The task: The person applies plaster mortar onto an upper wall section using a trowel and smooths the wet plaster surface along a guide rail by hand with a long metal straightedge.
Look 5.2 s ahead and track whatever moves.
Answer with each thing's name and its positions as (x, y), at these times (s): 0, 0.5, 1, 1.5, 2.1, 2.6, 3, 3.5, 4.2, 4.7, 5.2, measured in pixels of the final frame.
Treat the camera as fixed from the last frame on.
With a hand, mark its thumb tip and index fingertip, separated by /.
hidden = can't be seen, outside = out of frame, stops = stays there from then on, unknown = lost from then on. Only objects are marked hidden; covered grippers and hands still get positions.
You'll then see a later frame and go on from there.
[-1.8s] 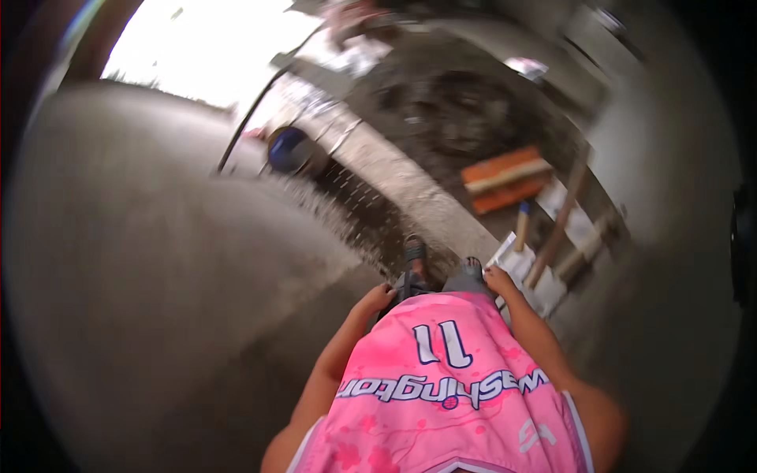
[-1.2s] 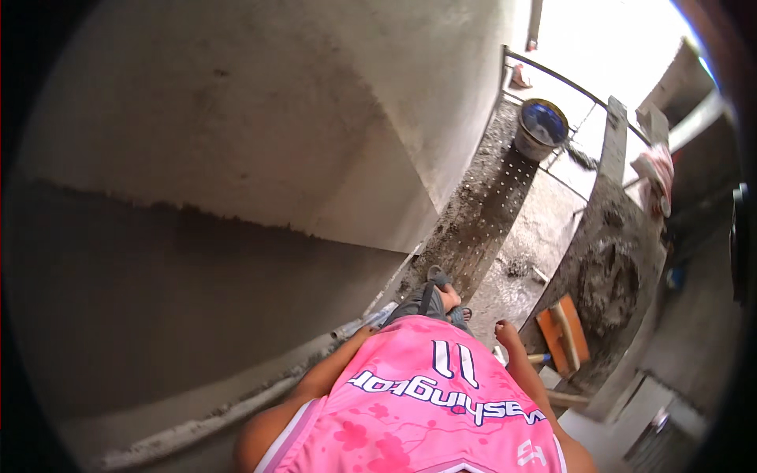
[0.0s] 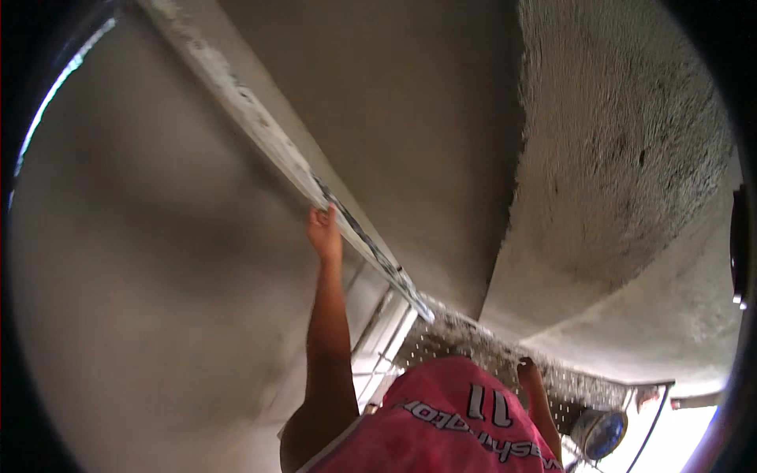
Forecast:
long metal straightedge: (296, 169) (274, 94) (229, 83) (357, 206) (511, 233) (445, 61) (471, 23) (552, 16) outside outside (583, 58)
left hand: (333, 206)/(328, 208) (359, 231)/(341, 232) (331, 269)/(318, 213) (347, 247)/(340, 197) (569, 278)/(554, 225) (536, 314)/(531, 293) (538, 317)/(534, 305) (564, 303)/(558, 294) (669, 233)/(679, 154) (668, 227)/(687, 157) (673, 213)/(701, 148)
right hand: (517, 365)/(517, 359) (383, 279)/(389, 241) (387, 322)/(388, 278) (448, 349)/(454, 314) (512, 356)/(521, 328) (512, 344)/(514, 328) (514, 342)/(530, 332) (527, 329)/(550, 326) (531, 314)/(553, 316) (530, 313)/(552, 316) (531, 306)/(555, 308)

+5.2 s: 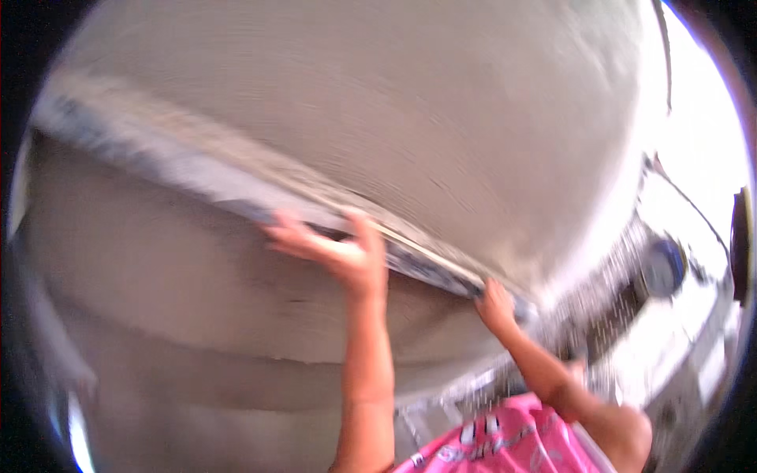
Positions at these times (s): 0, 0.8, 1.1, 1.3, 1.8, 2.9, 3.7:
long metal straightedge: (284, 207) (427, 282) (435, 281) (440, 285) (453, 286) (441, 285) (393, 289)
left hand: (349, 212)/(279, 214) (338, 205)/(266, 209) (334, 204)/(263, 209) (329, 205)/(256, 215) (393, 214)/(276, 213) (343, 204)/(264, 212) (397, 249)/(356, 251)
right hand: (475, 302)/(488, 279) (497, 324)/(511, 303) stops

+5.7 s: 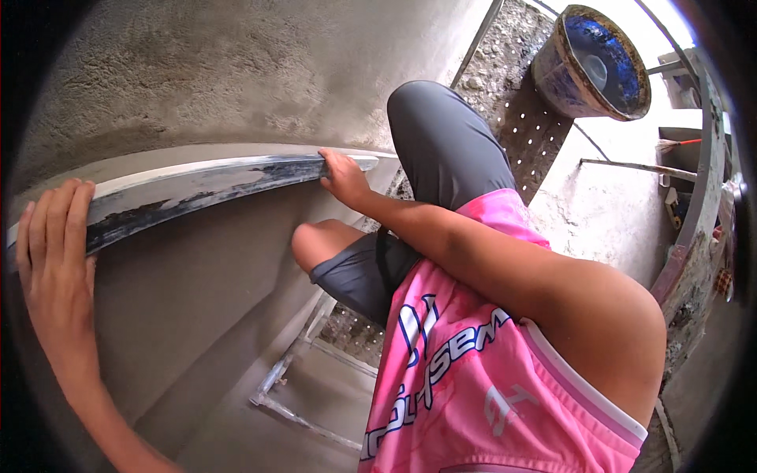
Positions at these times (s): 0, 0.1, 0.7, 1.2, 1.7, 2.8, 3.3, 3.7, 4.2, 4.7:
long metal straightedge: (166, 195) (167, 192) (152, 196) (104, 228) (30, 217) hidden hidden hidden hidden hidden
left hand: (67, 266)/(81, 188) (67, 263)/(80, 183) (78, 262)/(84, 183) (80, 262)/(76, 208) (92, 245)/(86, 202) (93, 220)/(86, 187) (94, 228)/(87, 187) (93, 241)/(86, 195) (96, 232)/(89, 187) (87, 222)/(79, 199)

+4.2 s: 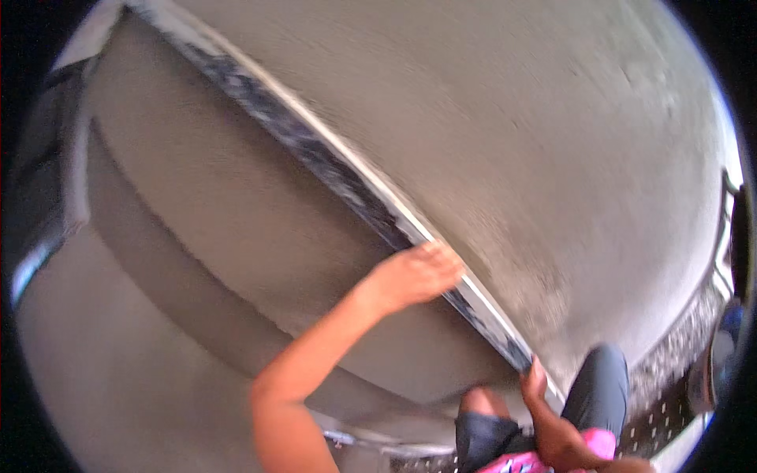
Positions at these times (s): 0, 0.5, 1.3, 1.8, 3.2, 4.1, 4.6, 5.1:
long metal straightedge: (361, 189) (342, 164) (365, 210) (375, 239) (415, 297) (373, 234) (361, 205) (327, 162)
left hand: (439, 286)/(456, 271) (444, 281)/(453, 272) (432, 289)/(454, 275) (419, 285)/(452, 269) (403, 289)/(445, 272) (435, 290)/(453, 276) (437, 290)/(454, 275) (435, 267)/(405, 202)
right hand: (519, 378)/(531, 359) (519, 369)/(529, 358) (516, 382)/(528, 362) (513, 379)/(529, 359) (519, 389)/(533, 373) (485, 364)/(506, 331) (468, 336)/(484, 301) (472, 335)/(489, 299)

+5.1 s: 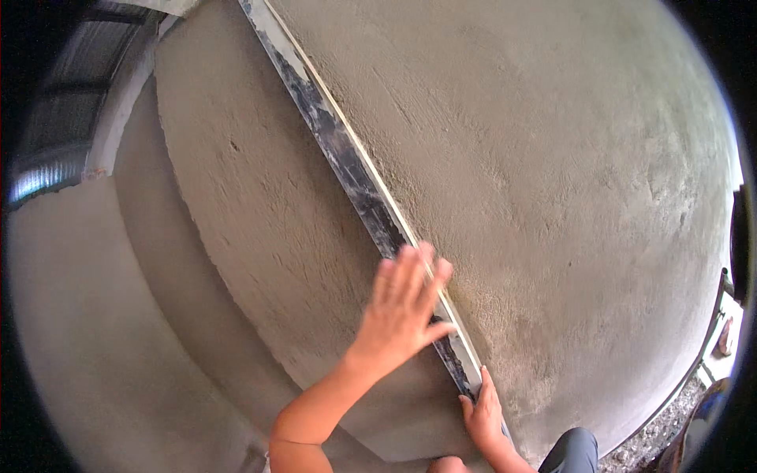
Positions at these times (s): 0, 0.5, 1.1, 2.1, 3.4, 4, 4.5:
long metal straightedge: (373, 207) (363, 200) (298, 235) (355, 296) (461, 355) (452, 328) (402, 279)
left hand: (454, 333)/(445, 267) (423, 306)/(384, 227) (414, 339)/(371, 262) (408, 321)/(406, 341) (426, 281)/(430, 300) (428, 285)/(431, 295) (422, 290)/(430, 310)
right hand: (464, 401)/(488, 371) (461, 403)/(485, 371) (455, 409)/(481, 373) (431, 346)/(441, 356) unknown

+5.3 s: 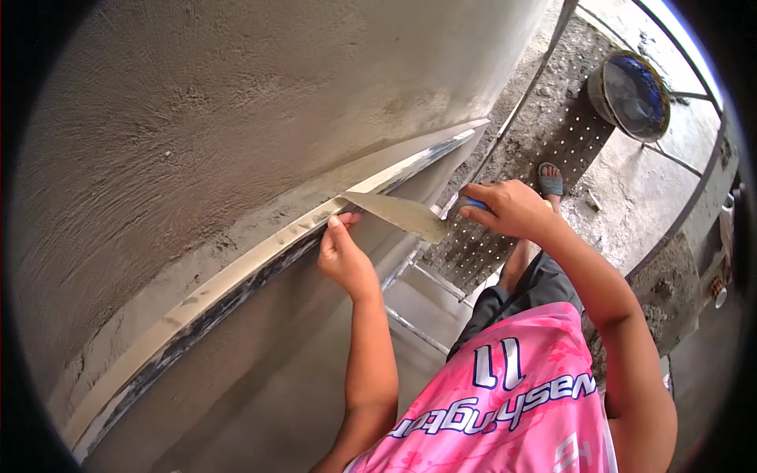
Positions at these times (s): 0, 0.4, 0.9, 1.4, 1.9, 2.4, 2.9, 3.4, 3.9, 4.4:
long metal straightedge: (278, 251) (273, 266) (289, 259) (289, 257) (291, 258) (228, 272) (130, 284) (89, 307) (87, 310) (92, 324)
blue-handled steel trowel: (416, 216) (376, 218) (383, 205) (403, 192) (466, 182) (396, 179) (279, 354) (252, 330) (243, 319) (254, 313)
left hand: (332, 218)/(349, 215) (335, 227)/(353, 223) (335, 227)/(359, 227) (335, 225)/(358, 226) (341, 223)/(363, 219) (353, 206)/(370, 201) (369, 194)/(374, 190) (366, 187)/(365, 186) (347, 209)/(344, 210) (282, 268)/(235, 289)
right hand: (467, 213)/(471, 198) (436, 209)/(443, 193) (441, 205)/(451, 191) (447, 199)/(458, 188) (491, 184)/(504, 179) (462, 198)/(462, 187) (319, 302)/(288, 297) (293, 291)/(260, 284) (288, 288)/(261, 280) (286, 286)/(262, 276)

